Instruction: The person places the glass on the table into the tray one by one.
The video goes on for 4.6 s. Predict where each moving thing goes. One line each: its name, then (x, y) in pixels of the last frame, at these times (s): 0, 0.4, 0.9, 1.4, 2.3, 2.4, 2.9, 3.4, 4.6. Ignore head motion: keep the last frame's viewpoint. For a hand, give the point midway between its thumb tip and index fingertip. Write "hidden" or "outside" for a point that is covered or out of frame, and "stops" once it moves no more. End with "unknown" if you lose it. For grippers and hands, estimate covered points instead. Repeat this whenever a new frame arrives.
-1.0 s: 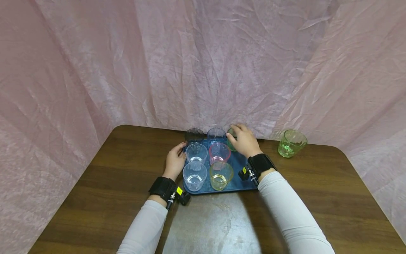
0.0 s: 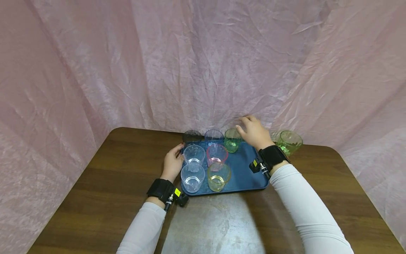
green glass: (289, 143) (289, 143) (289, 143) (285, 147) (282, 147) (282, 147) (277, 145) (267, 142) (235, 156)
right hand: (236, 122) (253, 116) (276, 120) (278, 131) (276, 133) (276, 133) (268, 131) (257, 128) (227, 143)

